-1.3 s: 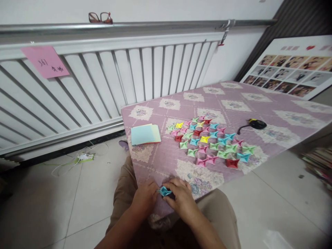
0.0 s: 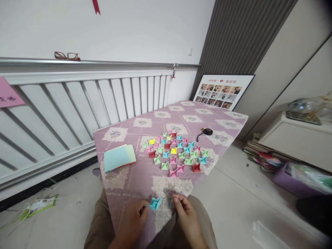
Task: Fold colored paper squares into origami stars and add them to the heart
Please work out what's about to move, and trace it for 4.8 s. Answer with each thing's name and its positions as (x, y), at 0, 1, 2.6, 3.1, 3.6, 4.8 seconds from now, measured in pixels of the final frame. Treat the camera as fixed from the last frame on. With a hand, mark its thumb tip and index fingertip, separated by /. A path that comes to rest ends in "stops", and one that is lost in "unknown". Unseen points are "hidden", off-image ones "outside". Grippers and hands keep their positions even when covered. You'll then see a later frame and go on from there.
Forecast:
blue origami star: (155, 203) (190, 178) (191, 174) stops
left hand: (146, 206)/(150, 208) (185, 181)/(185, 181) unknown
right hand: (174, 198)/(172, 201) (194, 211)/(189, 213) (171, 204)/(167, 205) (148, 199)/(144, 201) (146, 196)/(144, 200) (147, 194)/(144, 197)

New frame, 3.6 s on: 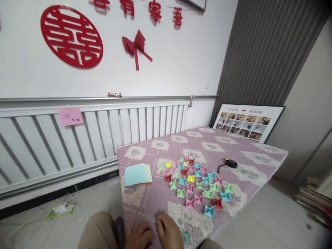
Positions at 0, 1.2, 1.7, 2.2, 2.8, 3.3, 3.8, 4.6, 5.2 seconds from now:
light green paper square: (148, 173) (148, 173) (148, 173) (148, 173) (147, 171) (146, 170) (145, 169) (147, 167) (159, 200)

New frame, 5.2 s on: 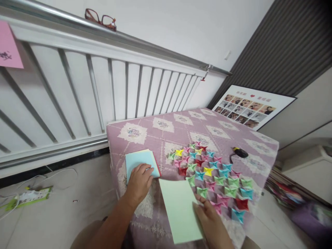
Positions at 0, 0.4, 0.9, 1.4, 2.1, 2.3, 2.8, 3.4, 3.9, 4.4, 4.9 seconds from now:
light green paper square: (181, 210) (181, 242) (184, 243) outside (183, 246) (182, 245) (181, 245) (180, 246) (179, 246) (180, 246) (184, 246)
left hand: (151, 175)/(155, 169) (169, 248)/(169, 228) outside outside outside outside outside outside outside outside outside
right hand: (193, 201)/(192, 194) (199, 232)/(192, 215) (208, 238)/(197, 218) outside outside/(200, 248) (201, 248)/(197, 226) (198, 246)/(196, 221) (195, 244)/(193, 225) (195, 242)/(192, 226) (197, 240)/(195, 229) (199, 242)/(196, 231)

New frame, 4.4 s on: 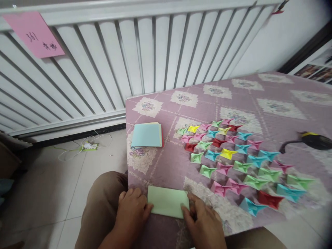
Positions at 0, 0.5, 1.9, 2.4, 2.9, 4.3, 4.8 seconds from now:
light green paper square: (168, 202) (171, 204) (169, 208) (170, 213) (168, 207) (169, 206) (165, 208)
left hand: (148, 202)/(145, 207) (157, 210)/(164, 209) unknown
right hand: (185, 204)/(187, 197) (187, 207)/(187, 198) (178, 228)/(174, 221) (182, 238)/(191, 217) (161, 244)/(162, 221) (162, 225)/(157, 219) (166, 224)/(163, 226)

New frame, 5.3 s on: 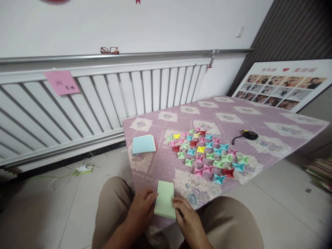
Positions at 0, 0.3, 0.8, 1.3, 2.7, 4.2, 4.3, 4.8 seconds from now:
left hand: (149, 204)/(158, 194) (154, 205)/(160, 206) (155, 203)/(155, 206) (157, 197)/(155, 203) (158, 194)/(155, 200) (166, 202)/(168, 201) (165, 200)/(168, 200) (159, 200)/(169, 198)
right hand: (178, 207)/(171, 207) (178, 211)/(171, 210) (175, 207)/(172, 206) (174, 201)/(173, 204) (173, 198)/(175, 202) (171, 207)/(166, 202) (168, 210)/(164, 204) (164, 212)/(162, 204)

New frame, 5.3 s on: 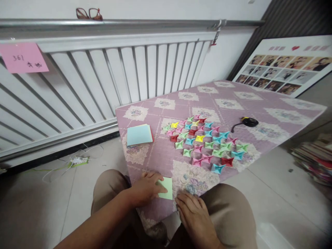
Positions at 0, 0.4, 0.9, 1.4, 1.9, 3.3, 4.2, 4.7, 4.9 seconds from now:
left hand: (157, 195)/(167, 192) (158, 198)/(163, 195) (149, 199)/(153, 193) (168, 211)/(168, 198) (168, 209)/(171, 199) (145, 199)/(154, 197) (143, 191)/(148, 190) (146, 186)/(146, 187) (146, 185)/(145, 187)
right hand: (179, 204)/(173, 199) (163, 207)/(162, 199) (164, 206)/(162, 200) (171, 206)/(167, 191) (177, 178)/(175, 170) (166, 204)/(165, 196) (160, 200)/(159, 204) (161, 193)/(163, 201) (161, 192)/(163, 201)

